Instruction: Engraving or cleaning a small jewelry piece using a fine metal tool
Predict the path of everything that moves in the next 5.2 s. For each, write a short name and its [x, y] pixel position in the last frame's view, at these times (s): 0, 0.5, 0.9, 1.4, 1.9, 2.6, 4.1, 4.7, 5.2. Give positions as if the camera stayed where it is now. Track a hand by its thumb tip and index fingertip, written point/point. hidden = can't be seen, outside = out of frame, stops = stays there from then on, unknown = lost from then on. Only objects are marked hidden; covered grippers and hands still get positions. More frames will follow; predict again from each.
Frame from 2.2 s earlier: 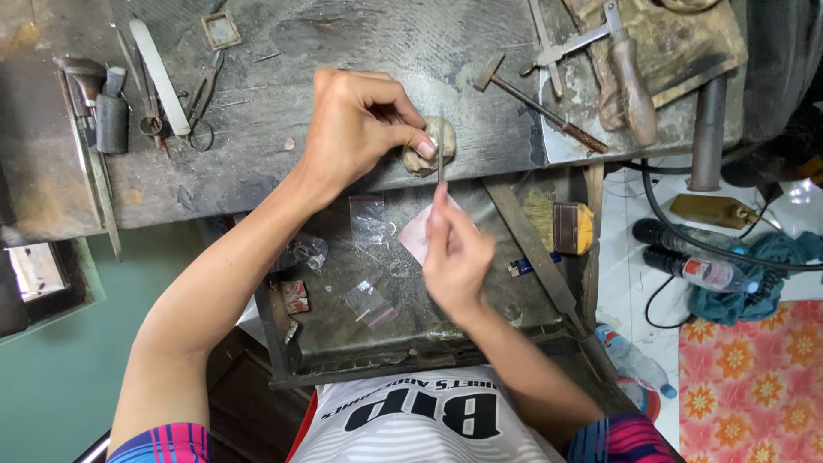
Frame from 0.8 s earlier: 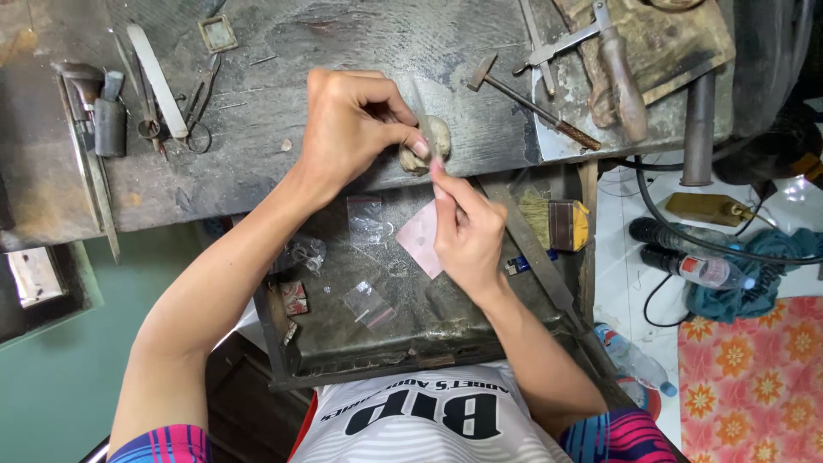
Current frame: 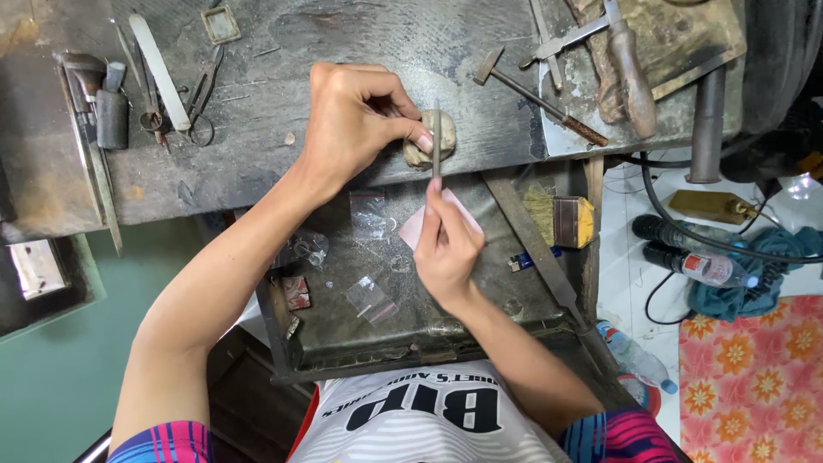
red-handled needle file: [436, 158] [436, 138] [440, 175] [441, 170] [440, 164] [426, 125] [424, 112] [439, 154] [440, 157]
right hand: [426, 206]/[428, 190] [435, 196]/[433, 174] [435, 221]/[435, 200] [437, 219]/[434, 200] [443, 217]/[438, 191] [446, 191]/[430, 155] [439, 174]/[427, 148] [431, 204]/[427, 194] [436, 207]/[430, 197]

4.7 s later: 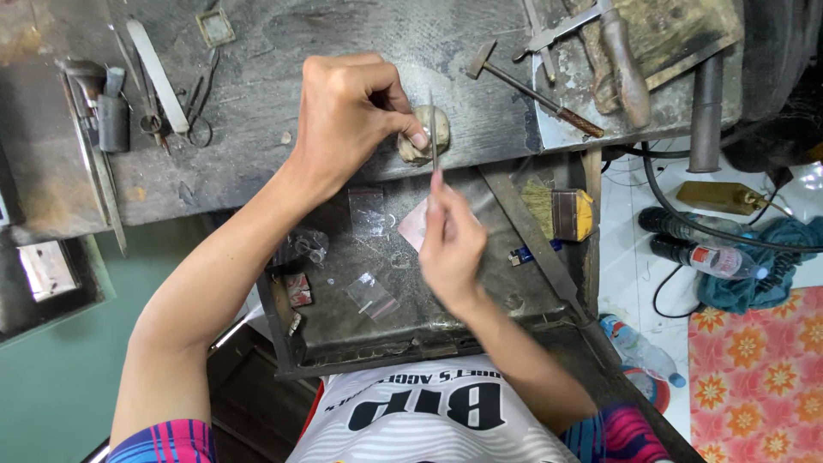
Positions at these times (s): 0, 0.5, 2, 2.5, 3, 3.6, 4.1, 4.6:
red-handled needle file: [433, 148] [435, 151] [437, 179] [435, 173] [434, 177] [434, 153] [433, 166] [432, 155]
left hand: [441, 134]/[391, 122] [437, 133]/[392, 122] [427, 116]/[390, 118] [442, 129]/[384, 121] stops
right hand: [427, 199]/[422, 189] [432, 202]/[426, 192] [435, 216]/[427, 205] [432, 214]/[425, 217] [430, 215]/[429, 194] [439, 203]/[432, 181] [433, 213]/[431, 193] [436, 206]/[432, 184]

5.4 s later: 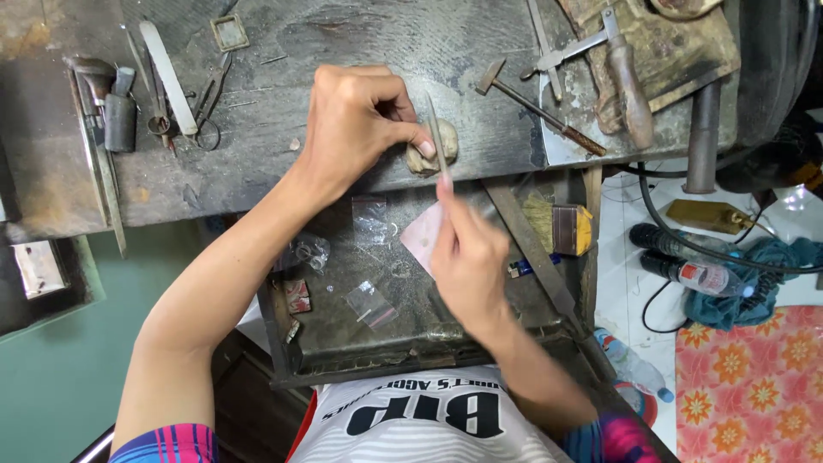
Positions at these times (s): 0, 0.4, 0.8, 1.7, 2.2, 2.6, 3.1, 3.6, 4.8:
red-handled needle file: [440, 150] [429, 130] [425, 128] [470, 157] [468, 165] [470, 167] [467, 168] [467, 171] [436, 202]
small silver ring: hidden hidden hidden [447, 200] [450, 196] [452, 193] [450, 195] [447, 196] [442, 218]
left hand: [445, 141]/[400, 130] [442, 138]/[394, 127] [444, 143]/[393, 130] [450, 202]/[443, 196] [445, 196]/[446, 183] [434, 188]/[435, 194] [455, 218]/[450, 184] [451, 221]/[446, 188] [444, 220]/[432, 214]
right hand: [445, 212]/[440, 183] [450, 195]/[431, 158] [446, 181]/[429, 159] [468, 199]/[456, 187] [454, 204]/[457, 191] [454, 204]/[457, 197] [452, 204]/[457, 198] [450, 204]/[458, 198] [430, 219]/[435, 219]

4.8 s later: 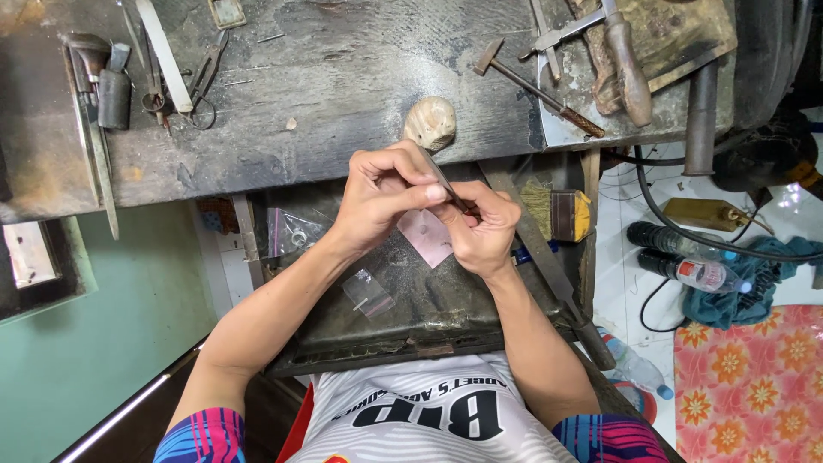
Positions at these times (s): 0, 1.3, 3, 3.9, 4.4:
red-handled needle file: [437, 174] [478, 152] [470, 114] [470, 100] [470, 100]
small silver ring: [444, 192] [447, 177] [415, 136] [383, 127] [376, 109]
left hand: [445, 194]/[433, 188] [444, 173]/[447, 164] [415, 146]/[415, 142] [397, 138]/[386, 135] [389, 119]/[380, 119]
right hand: [432, 196]/[436, 196] [455, 184]/[461, 172] [481, 135]/[480, 123] unknown

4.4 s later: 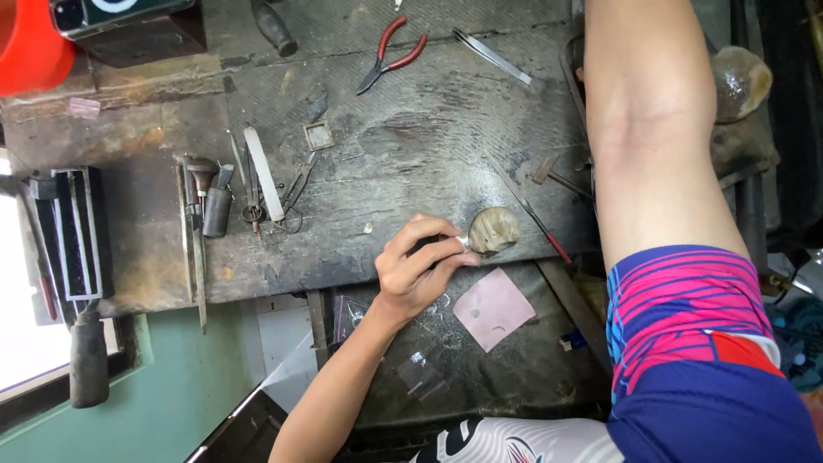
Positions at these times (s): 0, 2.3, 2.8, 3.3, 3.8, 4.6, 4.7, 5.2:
red-handled needle file: [529, 208] [529, 208] [529, 208] [532, 217] [536, 254] [505, 265] [499, 275] [497, 269]
small silver ring: [463, 242] [449, 226] [458, 243] [465, 254] [489, 255] [513, 242] stops
left hand: [476, 252]/[467, 250] [456, 233]/[455, 231] [467, 249]/[453, 233] [486, 261]/[465, 258] [498, 260]/[487, 252] [515, 255]/[512, 228] [514, 254]/[506, 228] [525, 242]/[496, 231]

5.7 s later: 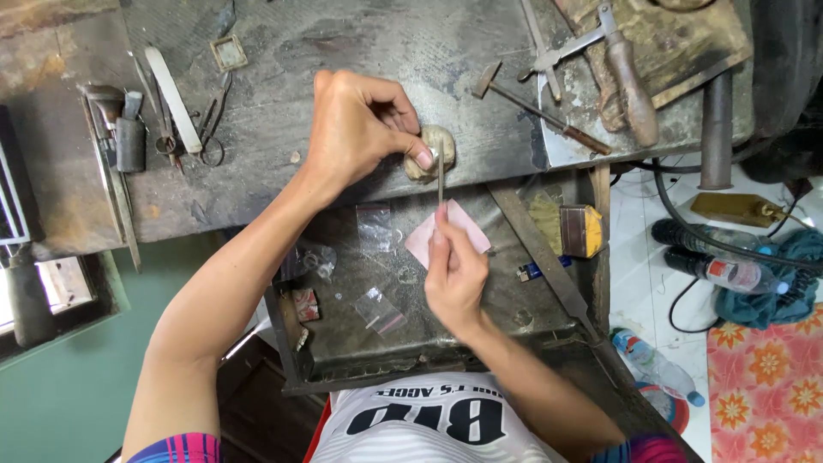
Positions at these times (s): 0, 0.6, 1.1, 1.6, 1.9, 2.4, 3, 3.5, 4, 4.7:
red-handled needle file: [441, 188] [426, 135] [427, 141] [435, 161] [429, 137] [426, 137] [439, 183] [430, 136] [432, 141] [439, 181]
left hand: [448, 155]/[411, 141] [443, 158]/[401, 139] [438, 156]/[395, 137] [439, 159]/[396, 139] [414, 145]/[402, 139] [440, 156]/[404, 145] [430, 163]/[420, 146] [427, 157]/[416, 139] [431, 157]/[417, 141] [434, 156]/[414, 150]
right hand: [435, 233]/[433, 211] [436, 200]/[429, 179] [439, 202]/[428, 179] [432, 215]/[427, 193] [438, 200]/[430, 176] [449, 196]/[437, 161] [444, 236]/[434, 218] [437, 202]/[423, 187] [436, 206]/[427, 186] [432, 231]/[427, 212]

